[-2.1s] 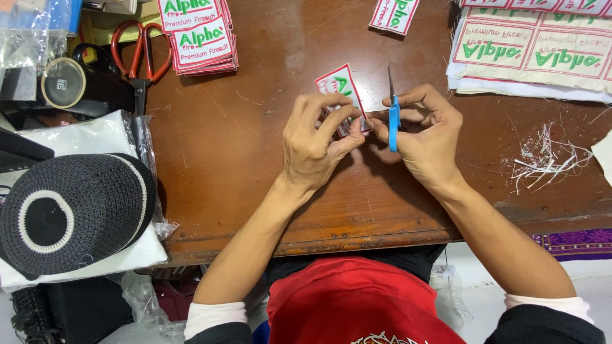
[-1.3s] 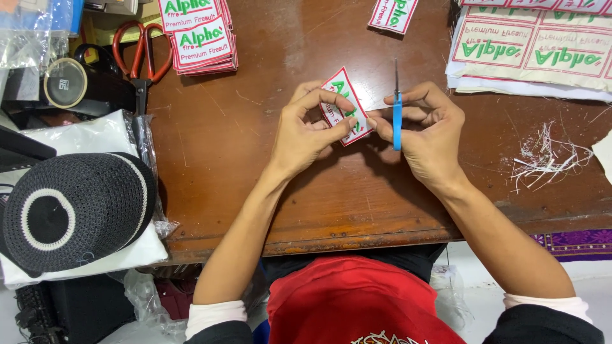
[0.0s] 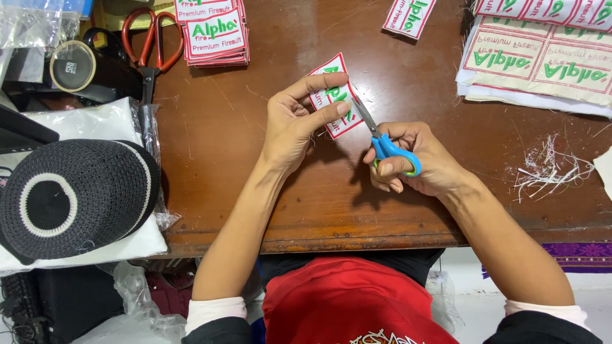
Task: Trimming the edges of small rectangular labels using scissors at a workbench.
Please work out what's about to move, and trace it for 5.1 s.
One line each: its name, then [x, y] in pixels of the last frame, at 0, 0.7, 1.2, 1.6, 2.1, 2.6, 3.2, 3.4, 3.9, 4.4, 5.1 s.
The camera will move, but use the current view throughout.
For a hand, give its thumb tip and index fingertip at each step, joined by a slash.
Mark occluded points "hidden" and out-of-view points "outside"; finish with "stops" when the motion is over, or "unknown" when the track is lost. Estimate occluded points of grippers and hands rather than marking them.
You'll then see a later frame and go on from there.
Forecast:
blue-handled scissors: [381, 140] [374, 150] [403, 119] [426, 99] [440, 96] [423, 102] [407, 111] stops
red-bordered white Alpha label: [336, 97] [335, 96] [322, 88] [353, 98] [366, 87] [349, 117] [351, 140] [348, 140] [352, 142] [353, 145] [351, 140]
left hand: [350, 107]/[341, 77] [349, 106]/[339, 77] [343, 99]/[333, 74] [384, 148]/[359, 72] [326, 116]/[326, 64] [368, 134]/[352, 75] [359, 110]/[362, 118] [364, 121]/[365, 117] [358, 106]/[362, 119] [353, 115]/[359, 130] [363, 125]/[365, 126]
right hand: [375, 173]/[375, 162] [371, 186]/[374, 172] [377, 137]/[391, 119] [389, 115]/[417, 100] [401, 113]/[438, 103] [388, 116]/[414, 100] [379, 122]/[403, 107] [379, 121]/[403, 107] [374, 126]/[397, 108] [371, 127]/[393, 109] [374, 133]/[405, 117]

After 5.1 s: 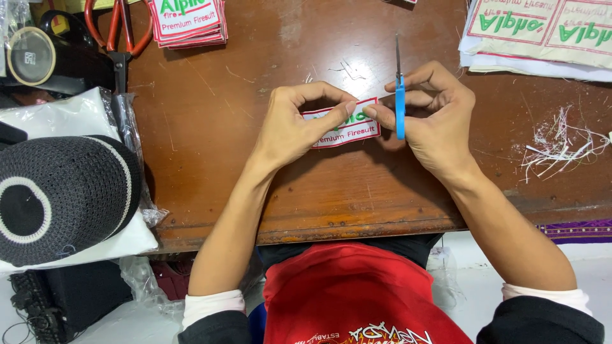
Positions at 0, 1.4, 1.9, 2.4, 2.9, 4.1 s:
blue-handled scissors: [400, 88] [370, 130] [371, 128] [368, 122] stops
red-bordered white Alpha label: [341, 123] [310, 106] [311, 105] [315, 108] [316, 107] [312, 103]
left hand: [353, 106]/[356, 108] [325, 97]/[325, 80] [326, 98]/[327, 79] [328, 93]/[330, 80] [327, 89]/[327, 76] [326, 91]/[324, 77]
right hand: [367, 114]/[401, 95] [359, 169]/[376, 151] [367, 166]/[369, 151] [377, 158]/[359, 150] [381, 154]/[359, 153] [368, 159]/[358, 151]

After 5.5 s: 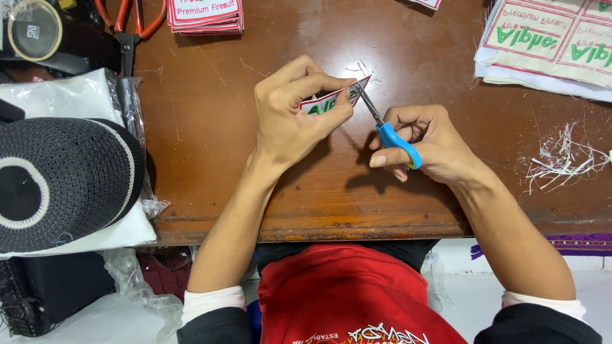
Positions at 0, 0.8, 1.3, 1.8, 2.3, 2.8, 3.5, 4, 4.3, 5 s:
blue-handled scissors: [383, 128] [383, 125] [388, 122] [384, 125] [381, 124] [380, 123] [379, 125] [377, 126] [415, 104] [436, 92]
red-bordered white Alpha label: [333, 99] [338, 104] [340, 104] [337, 101] [335, 94] [334, 96] [333, 95] [336, 96] [340, 105] [365, 120]
left hand: [347, 91]/[351, 82] [351, 85]/[353, 83] [353, 84]/[357, 74] [350, 86]/[350, 73] [350, 85]/[352, 74] [349, 83]/[352, 76] [348, 86]/[349, 78] [351, 87]/[354, 77] [349, 91]/[356, 82] [384, 110]/[382, 105]
right hand: [375, 164]/[386, 153] [381, 160]/[370, 145] [386, 160]/[373, 142] [381, 161]/[377, 148] [368, 161]/[382, 148] [365, 159]/[379, 147] [368, 163]/[383, 150] [366, 166]/[377, 149] [379, 131]/[402, 113] [394, 108]/[428, 97]

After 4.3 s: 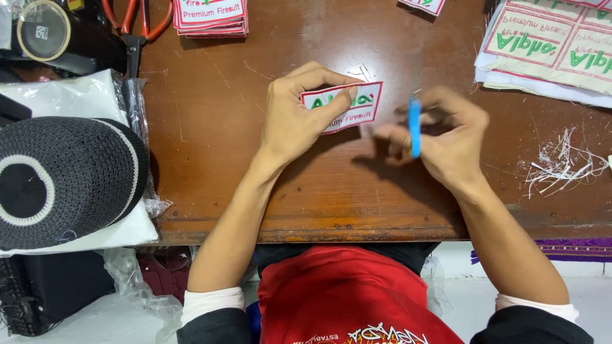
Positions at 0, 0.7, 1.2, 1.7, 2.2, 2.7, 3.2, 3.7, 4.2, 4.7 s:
blue-handled scissors: [415, 107] [436, 95] [458, 77] [437, 89] [442, 83] [435, 92] [447, 88] [450, 103] [459, 101] [450, 97]
red-bordered white Alpha label: [341, 107] [365, 122] [373, 108] [363, 87] [362, 90] [368, 111] [361, 100] [357, 87] [359, 85] [362, 89]
left hand: [350, 93]/[357, 85] [385, 112]/[382, 107] [385, 115]/[366, 53] [382, 105]/[381, 96] [383, 109]/[382, 103] [409, 138]/[407, 115] [390, 119]/[390, 102] [390, 107]/[389, 88] [391, 104]/[384, 87] [396, 107]/[386, 89]
right hand: [379, 133]/[403, 116] [394, 111]/[428, 100] [412, 98]/[448, 97] [394, 113]/[427, 101] [398, 111]/[419, 98] [399, 129]/[404, 110] [398, 112]/[421, 91] [402, 114]/[436, 95] [406, 105]/[445, 90] [401, 111]/[433, 95]

